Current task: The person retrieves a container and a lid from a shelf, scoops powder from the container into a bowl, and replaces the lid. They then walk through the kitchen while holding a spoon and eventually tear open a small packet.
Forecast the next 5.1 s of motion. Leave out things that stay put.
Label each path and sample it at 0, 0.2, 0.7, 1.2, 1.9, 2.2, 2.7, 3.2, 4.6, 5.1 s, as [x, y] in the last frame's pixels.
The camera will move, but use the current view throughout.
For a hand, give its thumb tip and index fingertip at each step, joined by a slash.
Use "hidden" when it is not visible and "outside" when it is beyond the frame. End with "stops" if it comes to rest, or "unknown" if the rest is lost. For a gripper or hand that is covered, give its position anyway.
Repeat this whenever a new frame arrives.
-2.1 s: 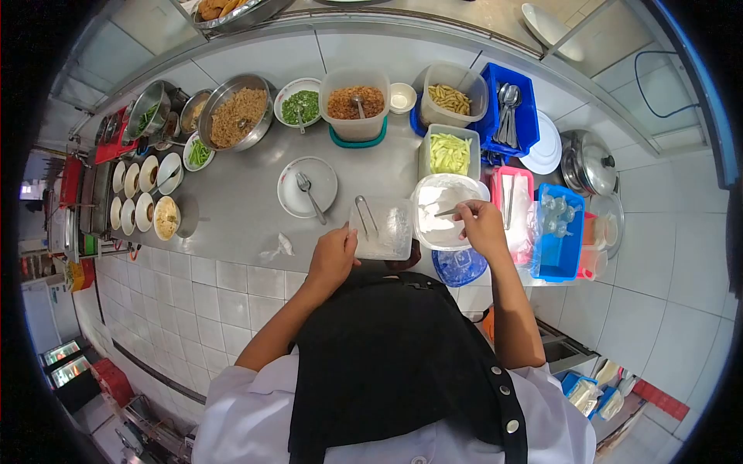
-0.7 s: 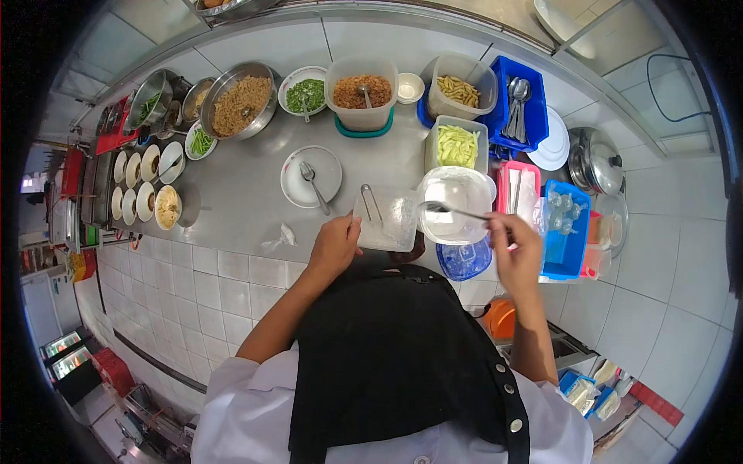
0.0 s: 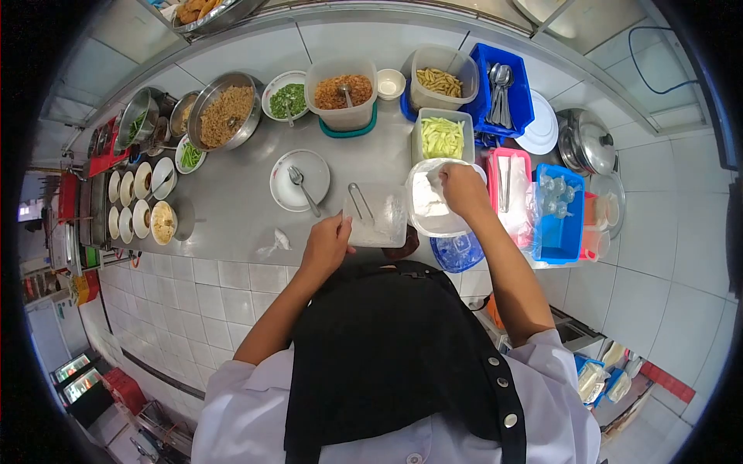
metal spoon: [442, 177] [439, 181] [450, 195] [476, 192] [435, 191] [461, 192] [440, 199] [437, 199] [441, 187] [437, 194]
right hand: [448, 175]/[446, 178] [443, 180]/[441, 181] [461, 189]/[461, 193] [503, 184]/[498, 189] [463, 205]/[458, 196] [474, 188]/[474, 190] [442, 190]/[444, 195] [443, 188]/[443, 199] [465, 197]/[462, 189] [440, 190]/[439, 192]

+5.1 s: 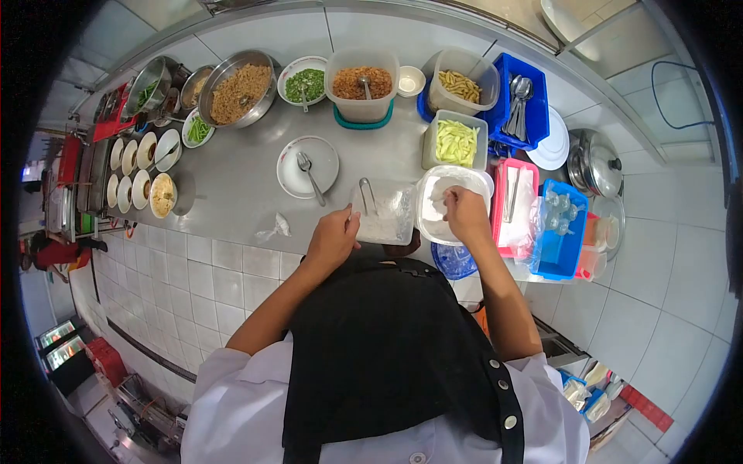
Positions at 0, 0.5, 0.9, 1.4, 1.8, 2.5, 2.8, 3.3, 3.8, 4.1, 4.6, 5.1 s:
metal spoon: [446, 197] [444, 202] [466, 208] [492, 206] [434, 208] [455, 194] [439, 198] [449, 206] [481, 207] [444, 202] [467, 194] [448, 207]
right hand: [450, 194]/[447, 195] [454, 192]/[451, 199] [479, 199]/[474, 206] [516, 201]/[506, 204] [461, 208]/[453, 208] [461, 194]/[460, 190] [445, 194]/[443, 195] [460, 198]/[457, 203] [500, 199]/[492, 203] [471, 197]/[464, 199] [495, 198]/[490, 195] [454, 205]/[456, 208]

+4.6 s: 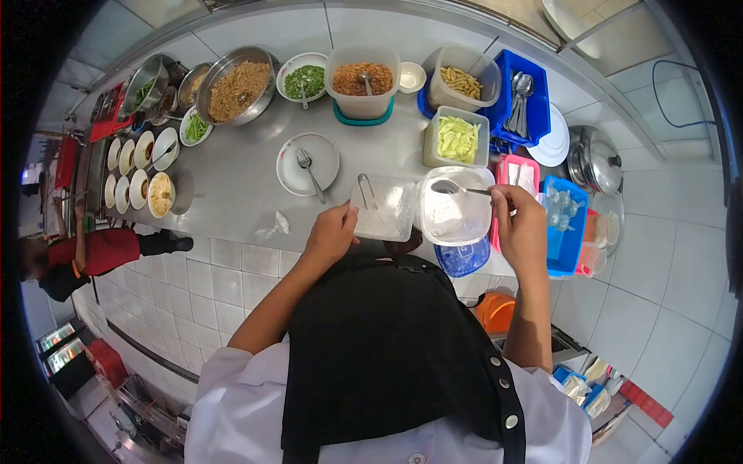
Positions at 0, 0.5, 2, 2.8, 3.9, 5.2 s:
metal spoon: [470, 190] [450, 203] [399, 204] [442, 198] [480, 208] [460, 206]
left hand: [358, 208]/[353, 223] [361, 209]/[355, 221] [360, 208]/[358, 217] [345, 202]/[340, 197] [349, 204]/[345, 201] [355, 208]/[351, 203]
right hand: [499, 195]/[494, 192] [456, 201]/[457, 204] [426, 219]/[421, 211] [446, 197]/[446, 196] [498, 201]/[493, 207] [473, 206]/[474, 211]

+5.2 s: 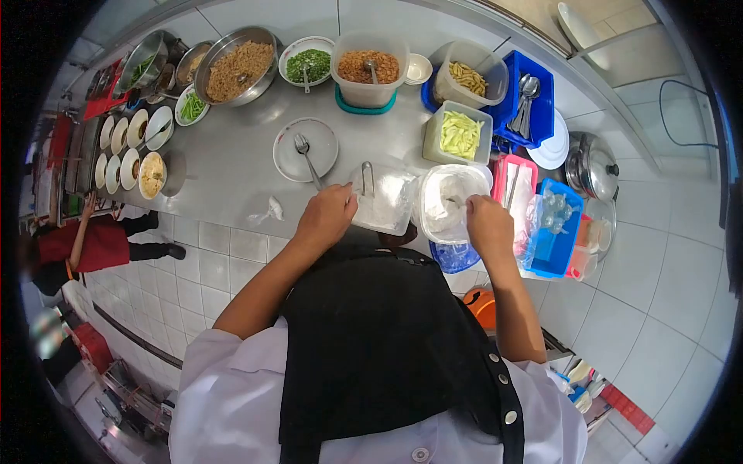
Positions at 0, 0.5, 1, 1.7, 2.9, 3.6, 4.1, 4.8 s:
clear square plastic container: [384, 198] [384, 201] [383, 201] [376, 199] [357, 208] [373, 212] [383, 214] [381, 210]
metal spoon: [460, 202] [442, 210] [471, 213] [411, 197] [488, 203] [400, 229] [393, 193] [406, 195]
small metal tongs: [368, 179] [370, 181] [368, 181] [360, 180] [340, 196] [351, 196] [368, 195] [360, 191]
left hand: [354, 197]/[349, 192] [357, 201]/[352, 194] [356, 202]/[351, 196] [347, 198]/[342, 192] [328, 221]/[327, 223] [344, 221]/[340, 223] [359, 216]/[351, 223] [353, 214]/[347, 223]
right hand: [473, 203]/[474, 208] [448, 204]/[449, 208] [488, 209]/[483, 213] [432, 198]/[428, 197] [522, 211]/[513, 204] [424, 231]/[410, 227] [405, 184]/[402, 184] [413, 182]/[415, 180]

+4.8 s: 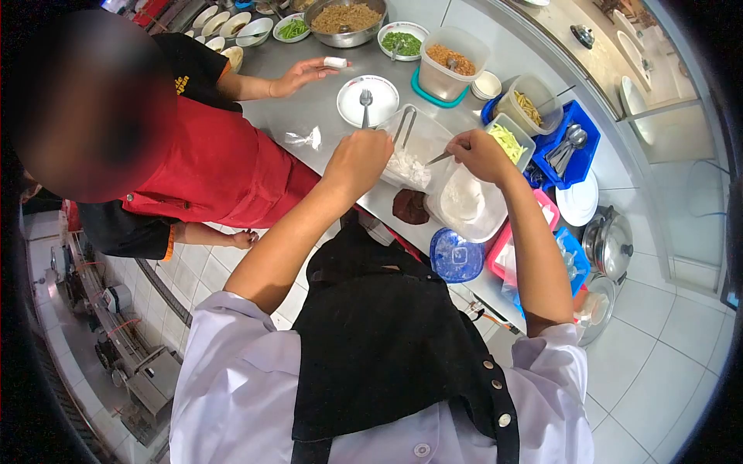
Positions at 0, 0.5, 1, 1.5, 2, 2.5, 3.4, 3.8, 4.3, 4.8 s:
clear square plastic container: [414, 150] [413, 153] [402, 160] [406, 164] [407, 163] [396, 152] [402, 158] [392, 163] [405, 165] [392, 151]
metal spoon: [439, 159] [453, 150] [505, 187] [497, 195] [428, 152] [412, 173] [435, 164] [520, 197] [498, 218] [477, 216]
small metal tongs: [405, 125] [399, 132] [386, 139] [389, 143] [390, 137] [374, 134] [382, 138] [375, 145] [384, 145] [383, 127]
left hand: [390, 139]/[379, 149] [386, 145]/[374, 154] [373, 152]/[364, 163] [374, 159]/[368, 171] [374, 159]/[371, 146] [366, 161]/[364, 156] [370, 159]/[368, 170] [360, 165]/[362, 174] [367, 156]/[365, 164] [372, 136]/[371, 132]
right hand: [450, 149]/[452, 152] [473, 145]/[469, 149] [527, 188]/[520, 188] [512, 210]/[509, 203] [446, 160]/[449, 160] [427, 169]/[427, 172] [462, 160]/[454, 161] [536, 201]/[528, 198] [497, 236]/[498, 226] [475, 244]/[470, 234]

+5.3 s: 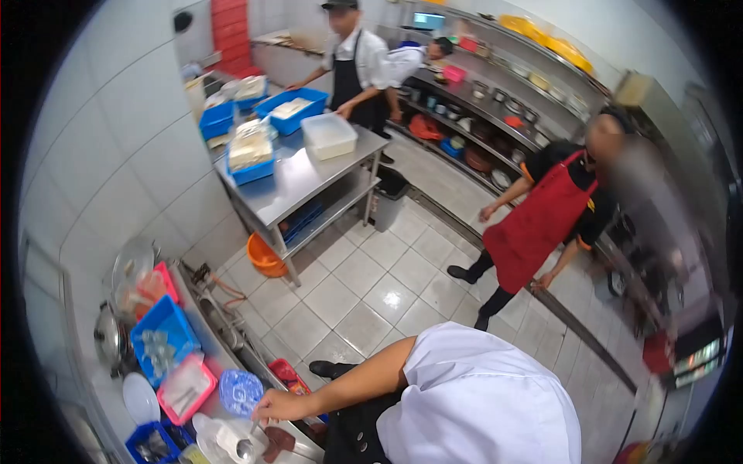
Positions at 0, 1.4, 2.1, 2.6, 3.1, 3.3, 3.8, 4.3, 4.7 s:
metal spoon: [251, 433] outside outside outside outside outside outside stops
left hand: [282, 463]/outside outside outside outside outside stops
right hand: [255, 415]/[255, 420] outside outside outside outside outside outside outside outside

